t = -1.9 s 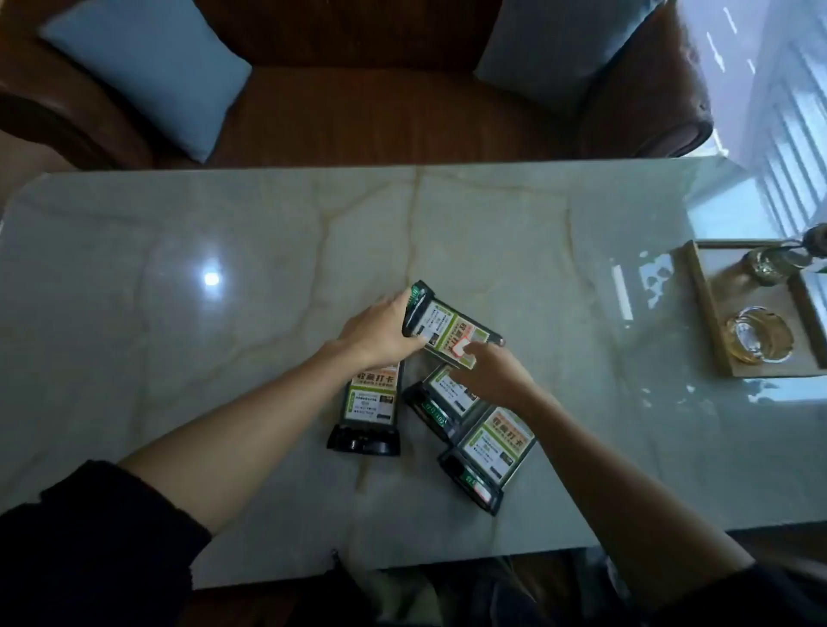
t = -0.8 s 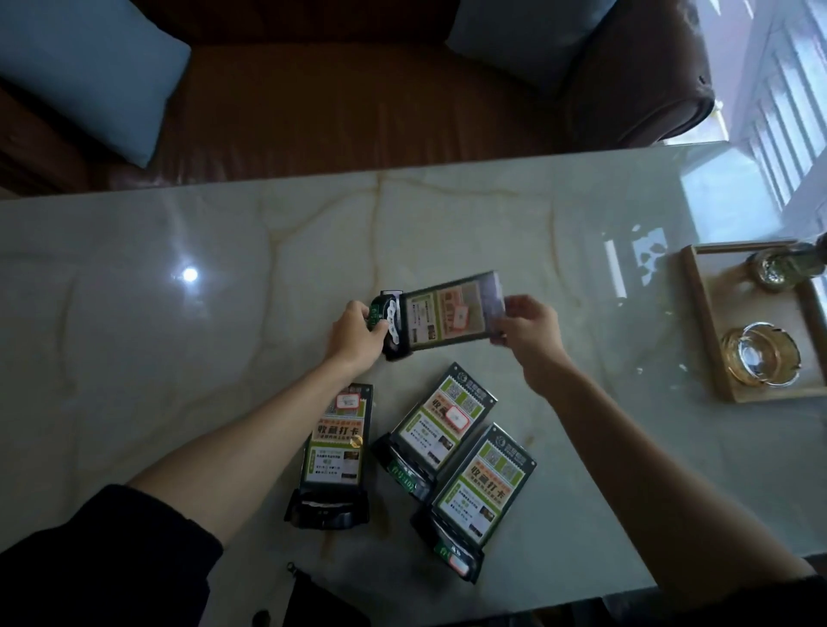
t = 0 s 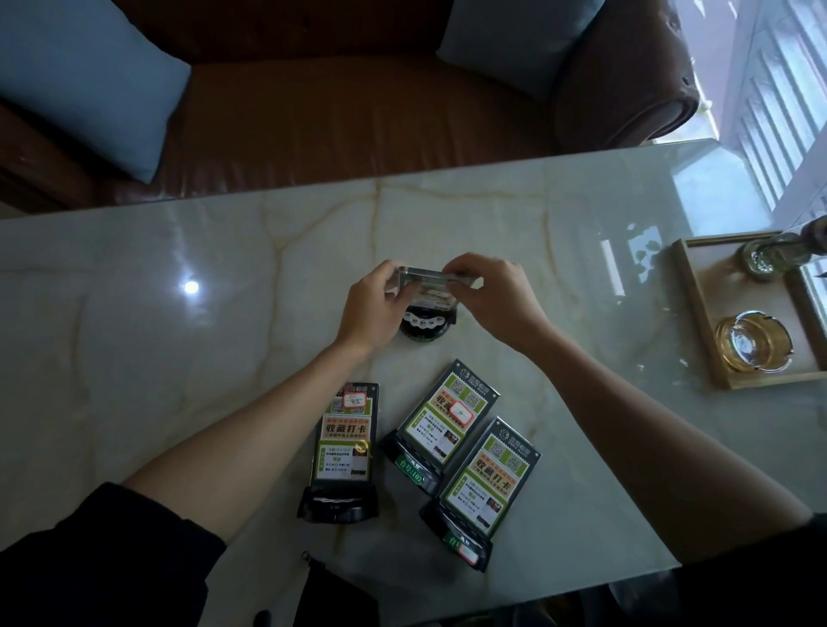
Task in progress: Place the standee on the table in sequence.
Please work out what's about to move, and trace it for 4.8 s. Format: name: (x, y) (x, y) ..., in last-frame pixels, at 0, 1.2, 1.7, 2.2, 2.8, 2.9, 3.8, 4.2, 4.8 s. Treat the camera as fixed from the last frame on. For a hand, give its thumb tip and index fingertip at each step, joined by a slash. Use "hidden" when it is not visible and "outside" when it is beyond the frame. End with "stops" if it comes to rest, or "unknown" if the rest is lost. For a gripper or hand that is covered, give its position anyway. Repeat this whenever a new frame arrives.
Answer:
acrylic standee with black base: (441, 424) (459, 400) (505, 339) (502, 347) stops
acrylic standee with black base: (483, 489) (483, 489) (483, 489) (483, 489) (483, 487) (482, 492) (496, 430) stops
left hand: (420, 281)/(415, 278) (449, 388)/(450, 381) (494, 333)/(489, 330) (486, 370)/(469, 360) (476, 487)/(463, 462) (471, 486)/(466, 474) (479, 426)/(470, 424) (439, 422)/(427, 411) (337, 433)/(321, 439)
right hand: (457, 283)/(445, 274) (489, 404)/(486, 403) (542, 337)/(538, 335) (536, 378)/(546, 354) (498, 502)/(506, 499) (500, 505)/(498, 498) (526, 433)/(520, 419) (479, 470)/(480, 474) (371, 453)/(393, 440)

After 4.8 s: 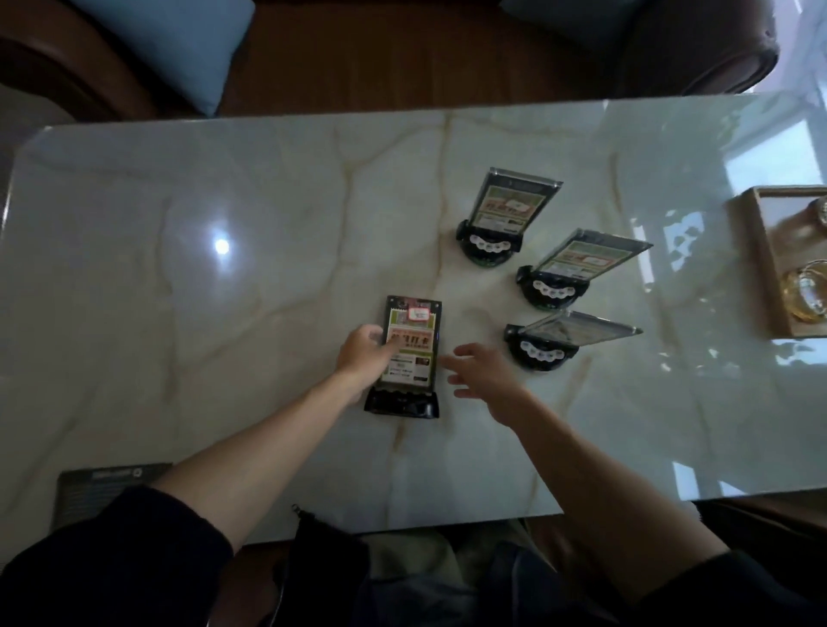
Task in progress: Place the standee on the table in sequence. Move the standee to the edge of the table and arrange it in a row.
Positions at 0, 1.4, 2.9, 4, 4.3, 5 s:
acrylic standee with black base: (572, 268) (572, 268) (570, 269) (659, 213) (753, 124) (788, 72)
acrylic standee with black base: (408, 356) (430, 312) (421, 320) stops
left hand: (405, 337)/(391, 340) (412, 305)/(404, 298) (586, 251)/(574, 227) (707, 171)/(685, 179) (812, 85)/(794, 94) outside/(820, 38)
right hand: (437, 356)/(453, 353) (455, 318)/(449, 307) (622, 270)/(625, 240) (735, 183)/(726, 179) outside/(825, 91) outside

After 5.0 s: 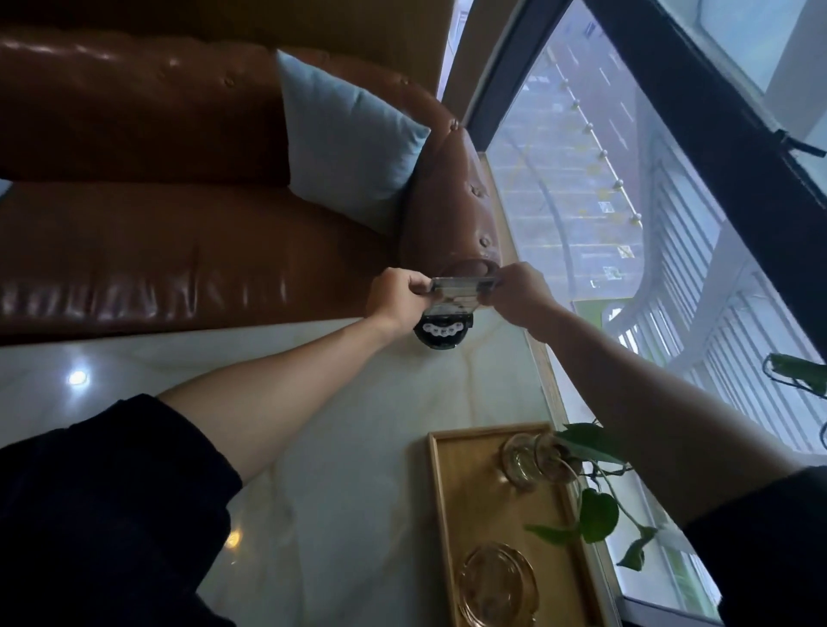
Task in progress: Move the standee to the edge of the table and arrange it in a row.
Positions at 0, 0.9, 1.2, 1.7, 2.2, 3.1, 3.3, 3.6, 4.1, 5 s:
acrylic standee with black base: outside outside outside outside outside (351, 327) (363, 321) (373, 323) (385, 316) (385, 316)
acrylic standee with black base: (448, 309) (481, 302) stops
left hand: (444, 295)/(436, 297) (404, 322)/(391, 306) (209, 398)/(209, 367) outside outside (330, 315)/(319, 308) (349, 306)/(338, 300) (360, 309)/(349, 303) (315, 334)/(309, 313) outside
right hand: (486, 296)/(481, 294) (505, 285)/(520, 277) (306, 354)/(341, 318) outside/(17, 537) outside/(3, 549) (374, 302)/(377, 303) (391, 298)/(397, 302) (400, 297)/(406, 303) (399, 317)/(413, 319) outside

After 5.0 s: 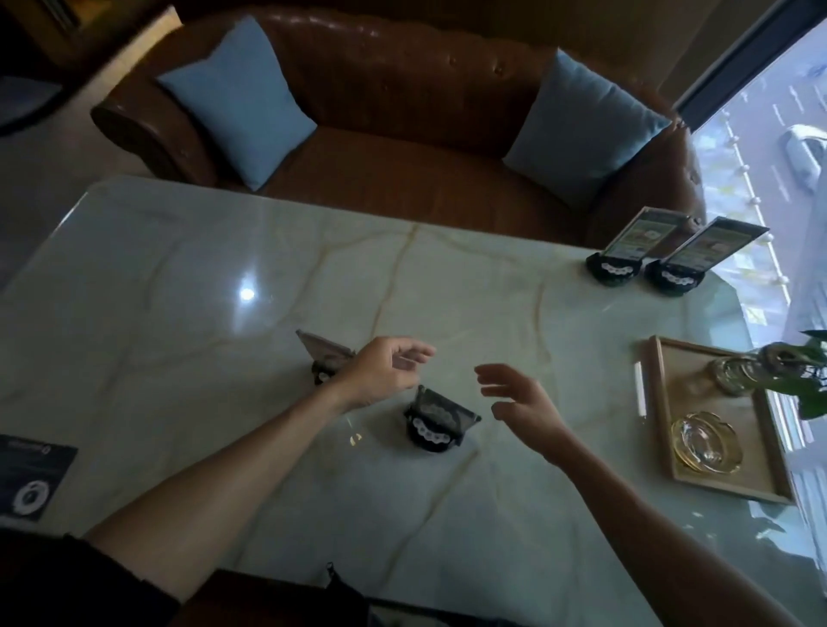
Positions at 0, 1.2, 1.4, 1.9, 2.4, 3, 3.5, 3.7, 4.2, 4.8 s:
acrylic standee with black base: (439, 418) (518, 340) (548, 294) (568, 245) (572, 240) stops
acrylic standee with black base: (326, 357) (326, 357) (326, 357) (326, 357) (326, 357) (326, 357) (326, 357) (338, 363) (399, 314) (490, 231)
left hand: (413, 382)/(432, 359) (516, 314)/(511, 317) (550, 267)/(545, 270) (568, 226)/(565, 227) (564, 237)/(556, 221) (408, 216)/(396, 209) (303, 345)/(310, 320) (325, 361)/(320, 349) (391, 294)/(390, 292) (482, 216)/(479, 215)
right hand: (496, 418)/(477, 380) (558, 322)/(551, 317) (591, 271)/(585, 273) (604, 229)/(597, 234) (596, 242)/(599, 231) (431, 280)/(461, 244) (346, 381)/(366, 333) (359, 371)/(355, 357) (433, 297)/(428, 298) (525, 219)/(520, 224)

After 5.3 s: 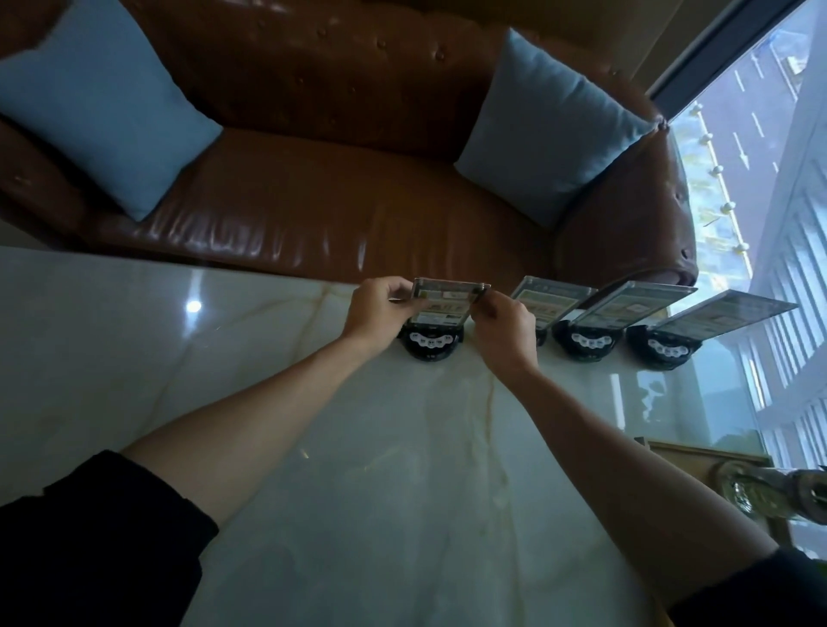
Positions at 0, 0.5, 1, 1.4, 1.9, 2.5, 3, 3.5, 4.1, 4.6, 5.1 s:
acrylic standee with black base: (612, 318) (612, 318) (632, 320) (653, 317) (705, 318) (717, 317) (709, 330) stops
acrylic standee with black base: (698, 326) (698, 326) (671, 325) (673, 322) (713, 330) (727, 331) (758, 323) stops
acrylic standee with black base: (545, 304) (545, 304) (545, 304) (545, 304) (545, 304) (545, 304) (545, 304) (532, 317) (594, 303) stops
acrylic standee with black base: (438, 317) (463, 305) (463, 305) (463, 305) (463, 305) (463, 305) (463, 305) (461, 318) (528, 301) (547, 295) (550, 296)
left hand: (429, 304)/(425, 302) (561, 244)/(542, 208) (674, 311)/(672, 289) (681, 288)/(685, 288) (725, 292)/(730, 292) (719, 298)/(721, 281) (636, 286)/(607, 256) (458, 290)/(468, 283) (540, 268)/(551, 266) (550, 263)/(564, 263) (559, 265)/(570, 262)
right hand: (486, 310)/(474, 319) (625, 292)/(608, 286) (796, 312)/(764, 281) (780, 310)/(747, 295) (817, 311)/(793, 312) (808, 318)/(790, 302) (682, 278)/(678, 250) (583, 297)/(563, 293) (651, 278)/(632, 275) (657, 278)/(635, 274) (657, 276)/(635, 275)

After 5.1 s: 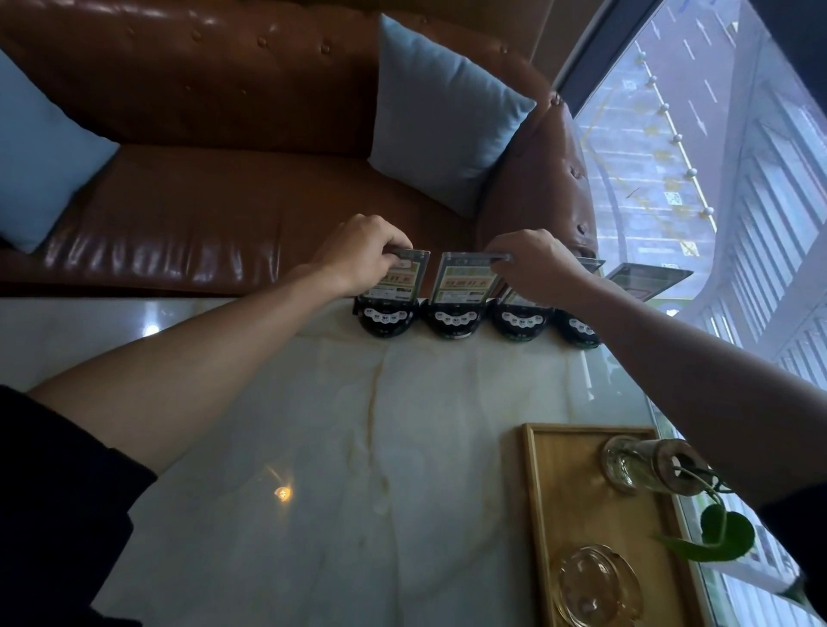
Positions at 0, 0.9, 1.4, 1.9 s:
left hand: (400, 258)/(413, 253) (398, 264)/(408, 255) (397, 260)/(411, 254) (415, 256)/(408, 219)
right hand: (502, 259)/(485, 260) (502, 261)/(484, 262) (501, 259)/(484, 262) (476, 269)/(478, 232)

